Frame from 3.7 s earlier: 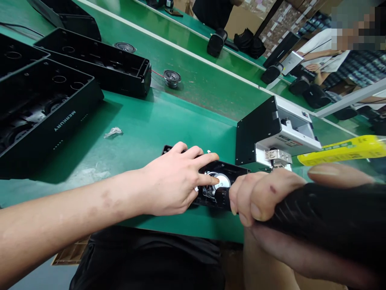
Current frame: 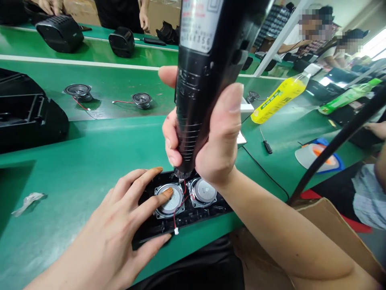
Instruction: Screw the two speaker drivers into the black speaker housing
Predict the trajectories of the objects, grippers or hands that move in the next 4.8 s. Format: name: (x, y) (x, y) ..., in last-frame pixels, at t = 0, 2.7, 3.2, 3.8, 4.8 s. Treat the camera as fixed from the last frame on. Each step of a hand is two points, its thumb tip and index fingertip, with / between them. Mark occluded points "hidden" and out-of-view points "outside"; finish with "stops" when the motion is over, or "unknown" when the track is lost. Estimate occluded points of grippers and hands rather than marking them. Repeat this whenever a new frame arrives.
black electric screwdriver: (202, 72) hidden hidden hidden (89, 94)

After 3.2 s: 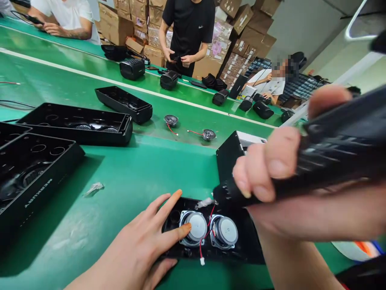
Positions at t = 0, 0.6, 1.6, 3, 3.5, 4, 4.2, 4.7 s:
black electric screwdriver: (323, 153) (231, 143) (217, 158) (379, 160) outside outside (348, 248) (327, 242)
left hand: (162, 247)/(191, 226) (172, 244)/(193, 226) (170, 248)/(189, 226) unknown

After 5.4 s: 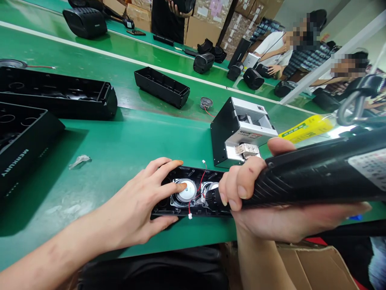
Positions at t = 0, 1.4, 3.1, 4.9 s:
black electric screwdriver: (308, 173) outside hidden (373, 202)
black speaker housing with two drivers: (196, 193) (201, 193) (214, 192) (200, 195)
left hand: (171, 209)/(186, 190) (189, 183)/(193, 187) (192, 261)/(155, 268) (175, 194)/(190, 192)

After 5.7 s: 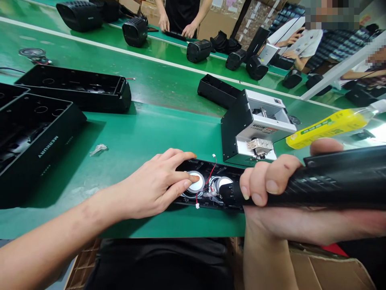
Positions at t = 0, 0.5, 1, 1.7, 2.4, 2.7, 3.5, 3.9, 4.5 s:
black electric screwdriver: (323, 180) (320, 191) (316, 191) hidden hidden hidden outside outside (307, 176)
black speaker housing with two drivers: (205, 184) (204, 186) (205, 187) (206, 187) (207, 187) (205, 185) (217, 191) stops
left hand: (188, 180)/(198, 184) (187, 182)/(197, 185) (188, 183)/(197, 185) (190, 185)/(199, 187) (184, 193)/(196, 181) (167, 197)/(185, 177) (179, 203)/(195, 185) (183, 205)/(198, 188) (192, 214)/(202, 192)

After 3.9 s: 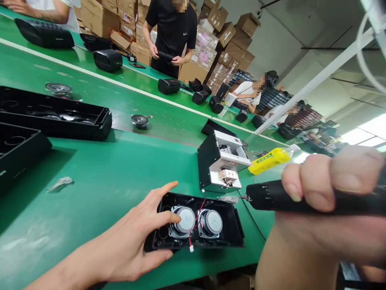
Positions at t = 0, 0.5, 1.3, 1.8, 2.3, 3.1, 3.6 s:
black electric screwdriver: (285, 181) (245, 217) (229, 216) (228, 233) (244, 229) (244, 198) (227, 195)
black speaker housing with two drivers: (196, 223) (194, 224) (190, 223) (189, 222) (194, 223) (192, 223) (187, 224)
left hand: (160, 246)/(177, 223) (170, 255)/(181, 227) (169, 257)/(183, 229) (171, 257)/(182, 225) (171, 254)/(179, 223) (167, 255)/(179, 222) (165, 261)/(180, 224)

